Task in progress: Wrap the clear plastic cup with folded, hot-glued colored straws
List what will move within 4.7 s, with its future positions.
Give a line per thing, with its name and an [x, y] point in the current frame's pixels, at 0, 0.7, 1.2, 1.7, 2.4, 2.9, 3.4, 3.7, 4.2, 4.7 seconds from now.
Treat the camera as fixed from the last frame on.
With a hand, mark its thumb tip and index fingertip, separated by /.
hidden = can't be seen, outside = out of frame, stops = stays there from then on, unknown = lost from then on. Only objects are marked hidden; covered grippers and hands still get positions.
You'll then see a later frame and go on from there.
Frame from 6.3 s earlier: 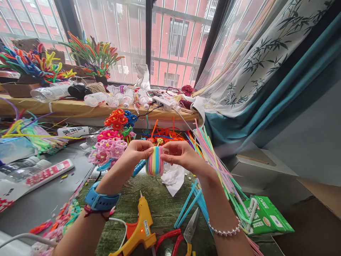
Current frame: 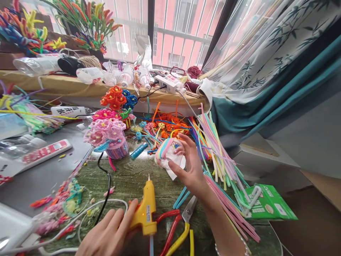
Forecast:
clear plastic cup wrapped in rainbow stripes: [168, 154] [158, 170] [158, 170] [159, 171] [164, 171] [164, 163] [153, 155] [152, 155] stops
left hand: [131, 227]/[141, 201] [159, 177]/[161, 154] [161, 178]/[162, 154] [158, 178]/[163, 154] [163, 182]/[173, 156] [158, 172]/[169, 148] [150, 163]/[158, 141] [149, 163]/[156, 141] stops
right hand: [169, 163]/[178, 138] [161, 183]/[163, 153] [162, 182]/[165, 149] [162, 183]/[168, 147] [172, 169]/[169, 149] [173, 159]/[172, 141] [159, 155]/[157, 132] [159, 155]/[157, 133] [157, 156]/[154, 131] [157, 156]/[154, 130]

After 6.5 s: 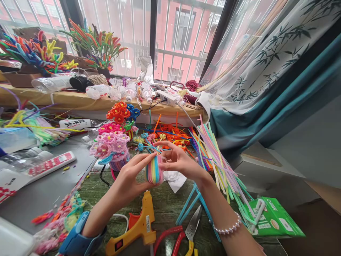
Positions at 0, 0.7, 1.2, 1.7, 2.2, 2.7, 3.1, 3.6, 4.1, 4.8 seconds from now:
clear plastic cup wrapped in rainbow stripes: [156, 169] [154, 166] [152, 164] [146, 159] [143, 157] [140, 155] [142, 157] [141, 157] [146, 159] [150, 160]
left hand: [155, 179]/[158, 155] [154, 178]/[156, 152] [153, 173]/[152, 150] [149, 165]/[145, 144] [145, 163]/[138, 141] [142, 162]/[133, 141] [142, 163]/[136, 143] [141, 163]/[133, 144] [151, 175]/[139, 142] [143, 168]/[145, 168]
right hand: [158, 167]/[154, 147] [160, 165]/[154, 151] [157, 177]/[152, 148] [154, 162]/[152, 161] [154, 159]/[150, 162] [156, 157]/[157, 161] [153, 160]/[149, 160] [157, 161]/[154, 169] [149, 180]/[149, 141] [155, 167]/[147, 145]

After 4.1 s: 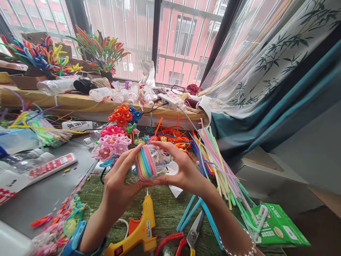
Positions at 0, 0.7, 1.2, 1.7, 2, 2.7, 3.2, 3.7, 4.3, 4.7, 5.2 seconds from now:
clear plastic cup wrapped in rainbow stripes: [149, 162] [153, 163] [157, 158] [154, 160] [159, 158] [157, 158] [157, 157] [157, 158] [156, 162] [159, 166] [156, 164]
left hand: [154, 179]/[142, 145] [146, 171]/[148, 172] [145, 173]/[148, 178] [148, 174]/[150, 179] [151, 178]/[145, 192] [152, 188]/[161, 183] [150, 185]/[161, 179] [151, 186]/[164, 176] [151, 187]/[165, 179] [146, 179]/[158, 168] [150, 187]/[166, 180]
right hand: [151, 184]/[152, 144] [157, 170]/[150, 148] [159, 166]/[156, 143] [159, 168]/[154, 146] [161, 167]/[162, 142] [160, 166]/[160, 144] [160, 166]/[159, 144] [160, 169]/[158, 144] [163, 171]/[155, 147] stops

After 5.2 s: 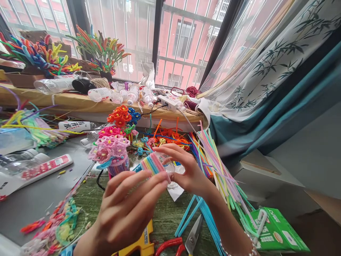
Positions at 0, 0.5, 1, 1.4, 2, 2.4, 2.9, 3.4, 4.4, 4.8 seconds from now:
clear plastic cup wrapped in rainbow stripes: [156, 167] [154, 170] [153, 169] [151, 170] [149, 169] [149, 170] [149, 171] [149, 172] [148, 170] [147, 168]
left hand: [148, 191]/[165, 184] [157, 180]/[152, 154] [155, 176]/[153, 156] [153, 178]/[150, 156] [153, 178]/[148, 155] [153, 179]/[147, 157] [155, 184]/[147, 156] [156, 183]/[148, 156] [155, 184]/[146, 151] [155, 180]/[144, 153]
right hand: [164, 173]/[154, 151] [159, 177]/[150, 153] [157, 178]/[151, 154] [154, 181]/[147, 159] [152, 183]/[147, 167] [153, 184]/[147, 169] [154, 184]/[147, 167] [153, 185]/[147, 162] [154, 181]/[148, 166] [155, 179]/[150, 165]

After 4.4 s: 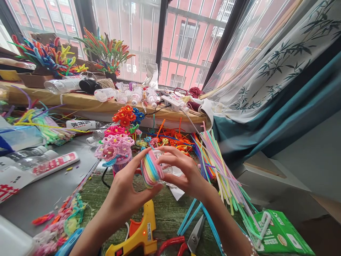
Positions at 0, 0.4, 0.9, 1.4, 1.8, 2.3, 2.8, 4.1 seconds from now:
clear plastic cup wrapped in rainbow stripes: [153, 168] [152, 166] [155, 162] [168, 152] [172, 148] [173, 147] [181, 147] [183, 146]
left hand: [160, 182]/[151, 150] [159, 178]/[149, 151] [161, 174]/[151, 146] [170, 146]/[172, 137] [178, 157]/[176, 136] [174, 157]/[173, 138] [172, 150]/[169, 152] [177, 152]/[168, 150]
right hand: [159, 179]/[153, 164] [160, 177]/[155, 163] [175, 170]/[170, 155] [170, 161]/[172, 141] [172, 158]/[176, 140] [175, 155]/[179, 137] [178, 153]/[182, 136] [178, 155]/[182, 136]

